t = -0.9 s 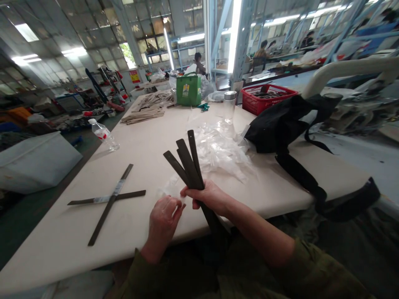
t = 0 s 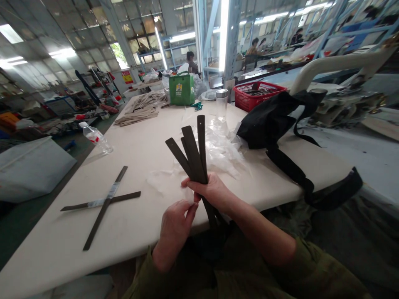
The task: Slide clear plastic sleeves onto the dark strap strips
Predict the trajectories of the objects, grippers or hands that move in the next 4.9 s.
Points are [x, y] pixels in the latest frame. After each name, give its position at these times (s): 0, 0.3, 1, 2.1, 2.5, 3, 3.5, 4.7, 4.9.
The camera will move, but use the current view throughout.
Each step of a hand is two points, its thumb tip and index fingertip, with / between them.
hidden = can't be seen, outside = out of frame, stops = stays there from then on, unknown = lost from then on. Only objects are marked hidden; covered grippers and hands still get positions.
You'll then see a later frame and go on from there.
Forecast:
bunch of dark strap strips: [199, 173] [218, 179] [210, 180] [200, 185] [194, 190] [192, 191] [193, 187] [221, 211] [220, 206]
clear plastic sleeve: [191, 206] [184, 206] [207, 213] [199, 218] [200, 221] [206, 224] [211, 222] [179, 198] [187, 199]
left hand: [197, 204]/[198, 207] [183, 197]/[184, 201] [205, 208]/[211, 215] [203, 214]/[202, 208] [203, 212]/[193, 216] [204, 216]/[201, 219] [211, 222]/[213, 228] [184, 193]/[189, 194] [189, 194]/[193, 194]
right hand: [187, 183]/[183, 185] [206, 186]/[201, 193] [201, 191]/[199, 198] [196, 201]/[196, 201] [194, 201]/[199, 204] [192, 200]/[200, 203] [191, 195]/[198, 197] [217, 218]/[221, 231] [215, 215]/[218, 231]

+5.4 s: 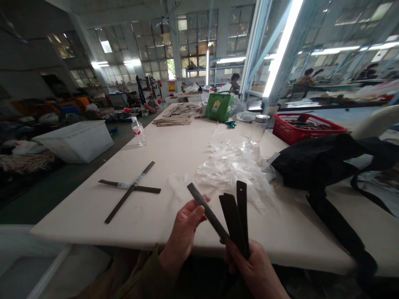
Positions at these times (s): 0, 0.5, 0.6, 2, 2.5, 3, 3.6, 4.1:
bunch of dark strap strips: [238, 231] [227, 222] [223, 220] hidden [244, 213] [228, 205] [209, 194] [199, 195]
dark strap strip: [132, 189] [132, 189] [132, 189] [145, 168] [131, 182] stops
dark strap strip: [128, 186] [128, 186] [128, 186] [146, 171] [132, 185] stops
dark strap strip: [217, 225] [201, 221] [201, 219] [146, 175] [136, 188] stops
clear plastic sleeve: [208, 211] [198, 222] [203, 224] [144, 176] [143, 183] stops
clear plastic sleeve: [178, 186] [178, 186] [178, 186] [178, 186] [178, 189] [159, 178] hidden hidden
left hand: [206, 207]/[209, 200] [194, 202]/[200, 202] [202, 209]/[208, 212] [142, 183]/[139, 173] [181, 196]/[182, 190] [158, 177]/[163, 177] [182, 226]/[188, 222] [195, 258]/[200, 252]
right hand: [223, 236]/[221, 251] [214, 236]/[217, 253] [212, 234]/[217, 252] unknown

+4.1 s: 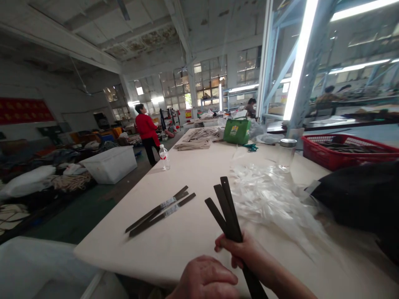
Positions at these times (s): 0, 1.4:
bunch of dark strap strips: [231, 228] [271, 282]
left hand: outside [209, 225]/[209, 225]
right hand: [218, 237]/[218, 247] [257, 289]/outside

